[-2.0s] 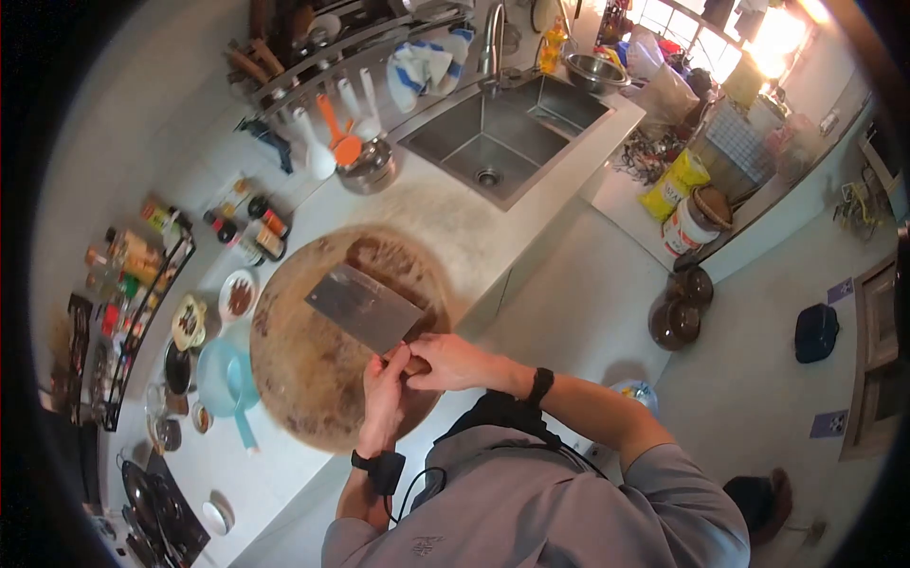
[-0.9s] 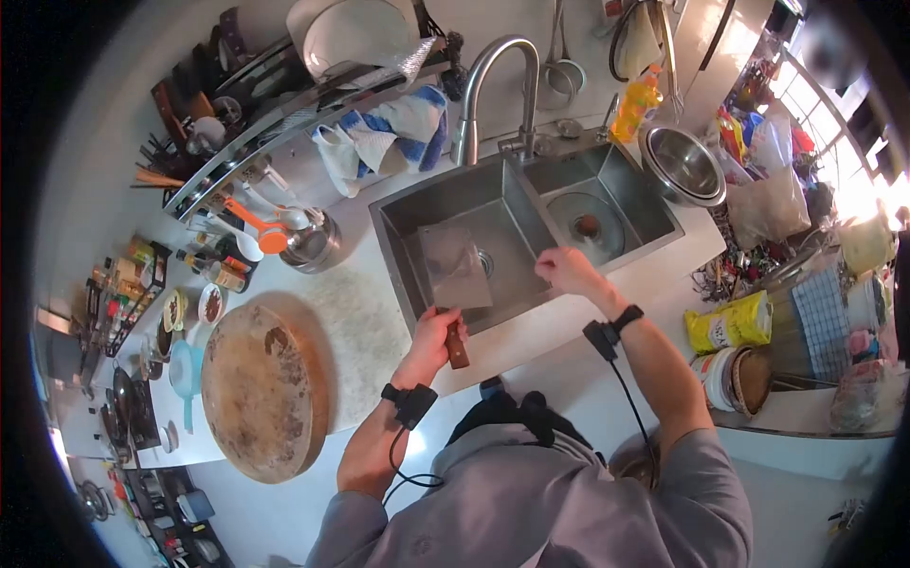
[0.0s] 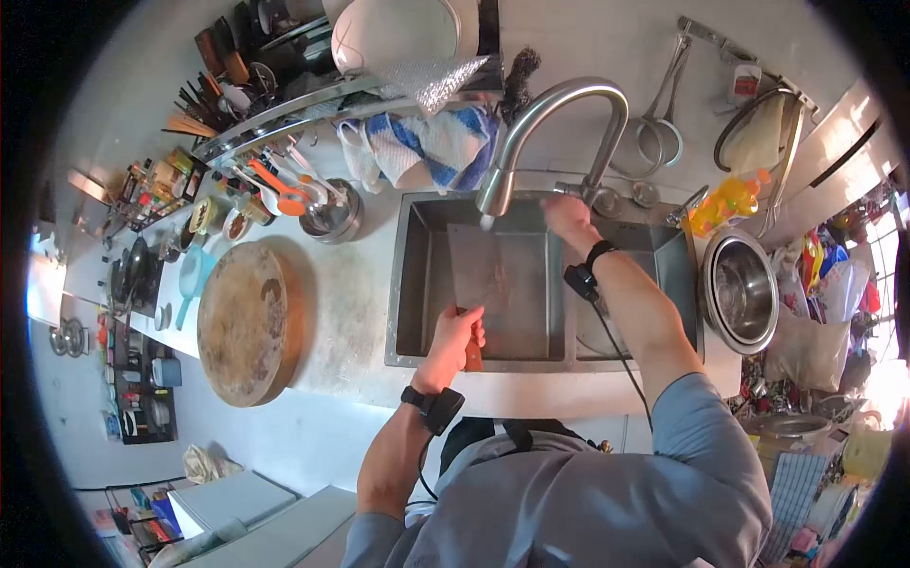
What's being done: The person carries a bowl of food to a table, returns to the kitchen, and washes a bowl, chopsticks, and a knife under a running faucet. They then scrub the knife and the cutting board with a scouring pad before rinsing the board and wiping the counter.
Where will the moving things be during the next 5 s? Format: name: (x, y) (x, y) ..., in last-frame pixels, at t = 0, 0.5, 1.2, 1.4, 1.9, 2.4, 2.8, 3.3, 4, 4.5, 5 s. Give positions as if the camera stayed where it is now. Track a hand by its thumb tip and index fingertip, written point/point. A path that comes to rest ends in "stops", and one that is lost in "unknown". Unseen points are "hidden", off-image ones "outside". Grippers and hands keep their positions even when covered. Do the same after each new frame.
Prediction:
cleaver with wooden handle: (478, 270) (485, 263) (482, 261) (481, 258) (480, 269) (456, 256) (465, 262) (470, 281) (465, 272) (483, 264) (461, 259)
dark steel scouring pad: (519, 80) (519, 80) (562, 78) (556, 160) (500, 238) (508, 243) (513, 245) (491, 252) (470, 269) (529, 246) (503, 237)
left hand: (483, 307)/(474, 311) (494, 299)/(484, 301) (489, 298)/(482, 303) (483, 292)/(480, 300) (470, 290)/(475, 305) (453, 286)/(456, 296) (455, 293)/(457, 304) (458, 312)/(455, 322) (464, 311)/(459, 312) (458, 311)/(452, 304) (440, 305)/(430, 296)
right hand: (546, 204)/(554, 211) (528, 123)/(538, 105) (571, 86)/(566, 81) (548, 172)/(560, 161) (507, 258)/(501, 245) (517, 263)/(512, 249) (512, 257)/(510, 248) (495, 264)/(489, 252) (477, 287)/(471, 272) (524, 246)/(528, 232) (511, 248)/(513, 231)

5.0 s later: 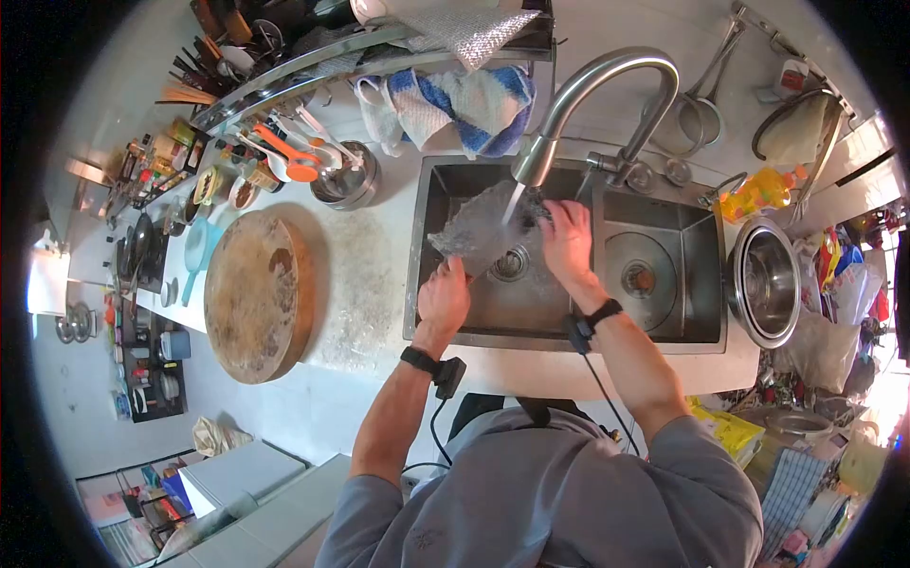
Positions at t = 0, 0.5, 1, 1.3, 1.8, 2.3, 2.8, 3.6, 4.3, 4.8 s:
cleaver with wooden handle: (489, 230) (506, 253) (507, 262) (517, 242) (549, 216) (534, 214) (465, 237) (483, 244) (393, 288) (300, 291)
dark steel scouring pad: (536, 209) (534, 221) (514, 240) (542, 213) (611, 214) (602, 214) (528, 203) (547, 246) (512, 290) (341, 290)
left hand: (465, 279)/(455, 269) (476, 291)/(468, 283) (486, 293)/(474, 283) (483, 284)/(472, 277) (492, 247)/(486, 237) (478, 238)/(477, 222) (435, 276)/(425, 269) (464, 287)/(455, 297) (421, 334)/(413, 344) (323, 331)/(323, 338)
right hand: (545, 221)/(549, 203) (524, 229)/(526, 215) (516, 241)/(518, 226) (542, 217)/(547, 202) (597, 215)/(607, 203) (591, 219)/(601, 205) (519, 213)/(525, 191) (558, 254)/(555, 237) (523, 294)/(521, 277) (363, 310)/(356, 289)

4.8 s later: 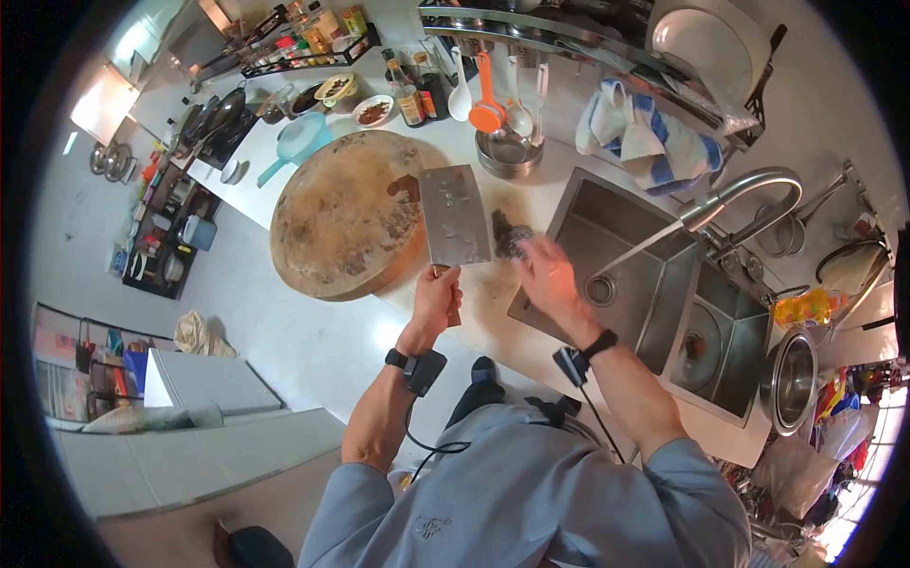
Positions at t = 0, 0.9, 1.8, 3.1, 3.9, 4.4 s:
cleaver with wooden handle: (454, 220) (555, 126) outside hidden hidden hidden
dark steel scouring pad: (510, 237) (515, 228) (515, 228) (505, 227) (390, 171) (337, 180)
left hand: (458, 269)/(453, 275) (548, 272)/(547, 266) (512, 186)/(514, 192) (435, 275)/(438, 283) (270, 274)/(282, 281) (263, 266)/(286, 269)
right hand: (519, 265)/(524, 243) (639, 220)/(651, 192) (792, 23)/(786, 3) (509, 246)/(503, 222) (392, 190)/(394, 178) (344, 194)/(343, 182)

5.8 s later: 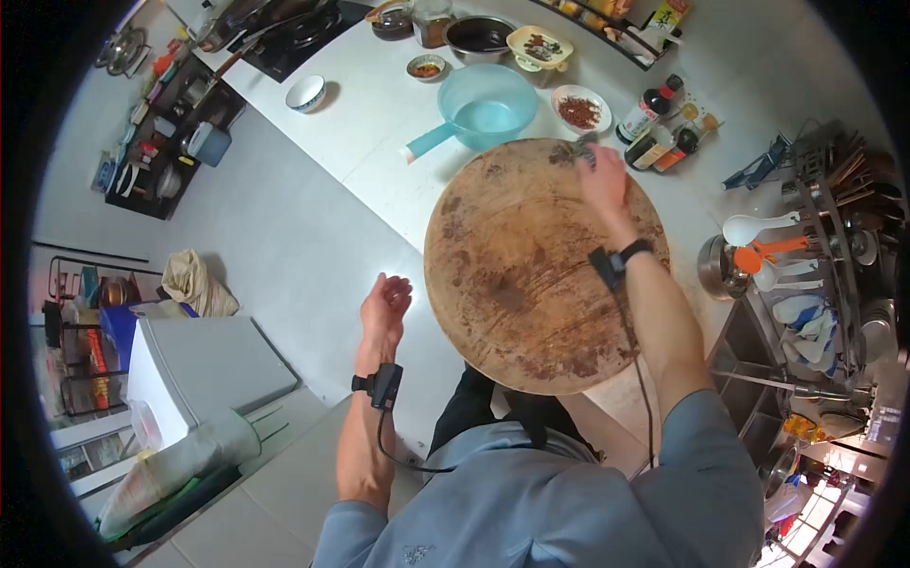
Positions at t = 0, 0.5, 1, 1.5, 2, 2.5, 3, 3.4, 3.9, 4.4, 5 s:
dark steel scouring pad: (586, 149) (418, 290) (684, 355) (673, 362) (673, 401) (715, 457) (714, 461) stops
round wooden cutting board: (545, 266) (545, 266) (556, 273) (562, 275) (572, 278) (593, 308) (645, 400) (650, 410) (646, 403) (655, 386) (666, 378)
small steel pot: (722, 268) (722, 268) (722, 268) (722, 268) (722, 268) (722, 268) (722, 268) (722, 268) (722, 268) (722, 268) (753, 282)
left hand: (381, 275)/(397, 281) (403, 308)/(428, 303) (449, 328)/(473, 323) (463, 333)/(477, 319) (474, 333)/(483, 317) (512, 379)/(519, 363) (595, 459)/(600, 453) (522, 446)/(540, 441) (541, 434)/(549, 409) (546, 431)/(546, 412) (552, 429)/(551, 410)
right hand: (579, 157)/(584, 143) (435, 339)/(434, 328) (682, 371)/(692, 364) (675, 394)/(681, 387) (680, 426)/(688, 420) (716, 468)/(725, 467) (725, 468)/(744, 465) (642, 478)/(663, 456) (661, 462)/(665, 450) (747, 306)/(734, 307) (746, 292)/(738, 289)

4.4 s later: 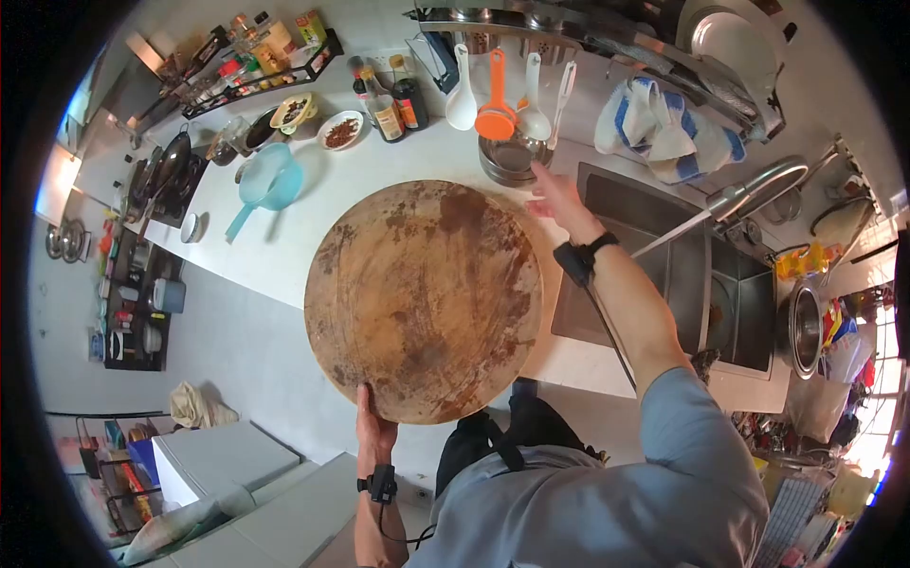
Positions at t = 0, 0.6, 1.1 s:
small steel pot: (513, 156) (543, 141) (549, 143)
right hand: (533, 165)/(540, 180) (559, 158)/(554, 163) (534, 273)/(538, 253)

